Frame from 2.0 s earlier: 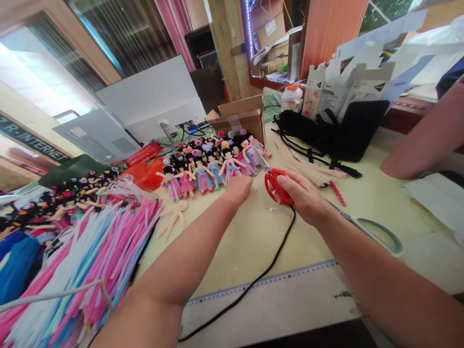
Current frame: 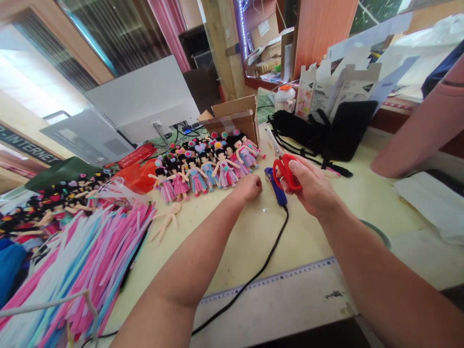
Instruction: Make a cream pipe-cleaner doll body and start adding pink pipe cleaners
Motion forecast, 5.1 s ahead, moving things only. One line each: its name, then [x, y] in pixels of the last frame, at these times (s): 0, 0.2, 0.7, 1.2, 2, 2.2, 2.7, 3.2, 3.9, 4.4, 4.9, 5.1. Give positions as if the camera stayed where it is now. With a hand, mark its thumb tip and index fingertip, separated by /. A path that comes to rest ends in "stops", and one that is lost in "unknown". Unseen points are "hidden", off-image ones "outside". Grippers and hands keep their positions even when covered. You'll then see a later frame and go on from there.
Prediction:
red-handled scissors: [283, 166] [290, 161] [291, 161] [293, 160] [288, 161] [289, 162] [291, 162] [290, 162] [288, 162] [291, 160] [289, 162] [288, 163]
left hand: [258, 190]/[261, 191] [253, 183]/[256, 184] [260, 175]/[261, 176] [247, 179]/[250, 178] [261, 174]/[263, 175] [261, 174]/[262, 175] [259, 179]/[261, 182] [229, 190]/[230, 187] [238, 195]/[239, 195] [226, 191]/[229, 189] [237, 198]/[241, 200] [237, 197]/[240, 199]
right hand: [287, 161]/[279, 167] [294, 156]/[288, 164] [296, 154]/[287, 164] [297, 153]/[290, 162] [292, 157]/[285, 162] [292, 157]/[285, 162] [296, 155]/[287, 164] [294, 157]/[290, 168] [291, 157]/[290, 169] [296, 155]/[290, 165] [294, 155]/[287, 165] [292, 157]/[287, 167]

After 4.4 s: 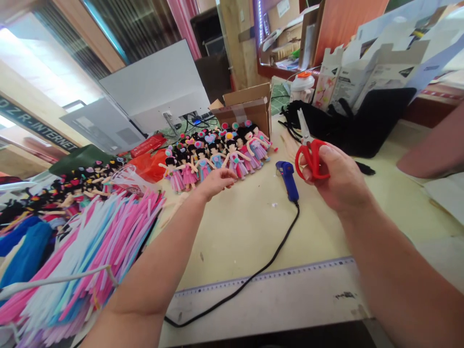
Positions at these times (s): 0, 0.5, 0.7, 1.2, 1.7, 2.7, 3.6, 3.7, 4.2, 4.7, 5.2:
red-handled scissors: [310, 152] [307, 154] [305, 155] [301, 159] [284, 170] [261, 190] [260, 194] stops
left hand: [234, 183]/[238, 181] [245, 191]/[249, 193] [245, 189]/[249, 192] [249, 194]/[252, 196] [207, 190]/[203, 187] [218, 195]/[218, 197] [232, 208]/[235, 208] [233, 208]/[236, 209] [219, 213]/[221, 212] [224, 216]/[227, 219] [232, 228]/[236, 231]
right hand: [316, 146]/[307, 157] [314, 146]/[304, 158] [311, 149]/[303, 159] [305, 153]/[299, 162] [286, 169]/[276, 172] [258, 199]/[255, 187] [257, 202]/[252, 192] stops

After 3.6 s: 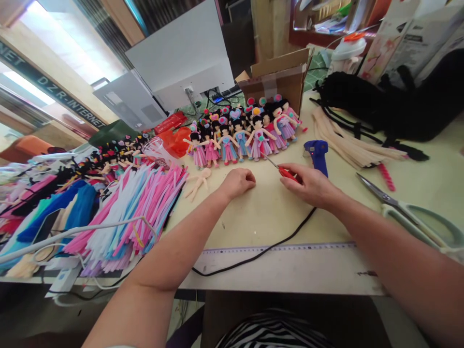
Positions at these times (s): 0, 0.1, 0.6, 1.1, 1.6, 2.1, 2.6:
left hand: [252, 185]/[254, 185] [253, 185]/[256, 187] [239, 189]/[241, 187] [243, 192]/[246, 195] [252, 203]/[256, 205] [257, 213]/[257, 211] [257, 212]/[260, 217]

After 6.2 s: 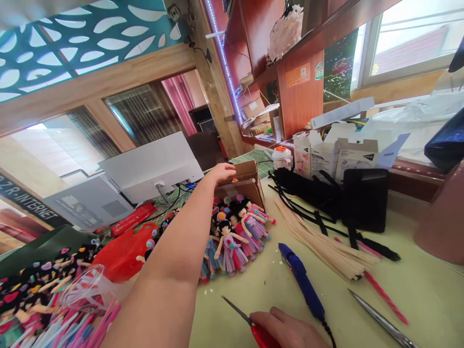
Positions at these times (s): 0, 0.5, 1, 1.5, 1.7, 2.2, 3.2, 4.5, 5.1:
red-handled scissors: hidden [259, 332] outside hidden outside outside stops
left hand: [234, 176]/[236, 170] [224, 163]/[228, 160] [207, 209]/[203, 206] outside outside unknown

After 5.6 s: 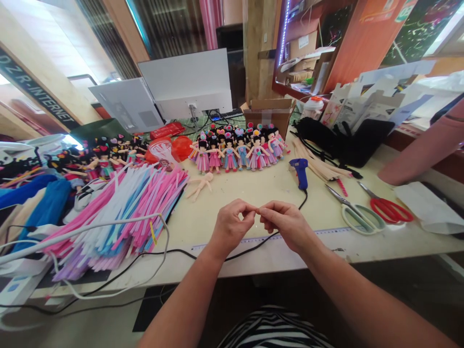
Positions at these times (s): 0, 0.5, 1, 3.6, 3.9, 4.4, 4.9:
cream pipe-cleaner doll body: [202, 184] [202, 184] [202, 184] [204, 184] [214, 176] [235, 168] [231, 174]
left hand: [252, 213]/[258, 219] [248, 206]/[249, 209] [258, 203]/[254, 213] [202, 189]/[204, 189] [214, 186]/[213, 184] [236, 173]/[237, 174] [238, 180]/[234, 180]
right hand: [257, 210]/[260, 217] [256, 207]/[249, 211] [257, 205]/[248, 205] [241, 154]/[242, 158] [229, 183]/[231, 183] [238, 168]/[243, 174] [241, 178]/[242, 179]

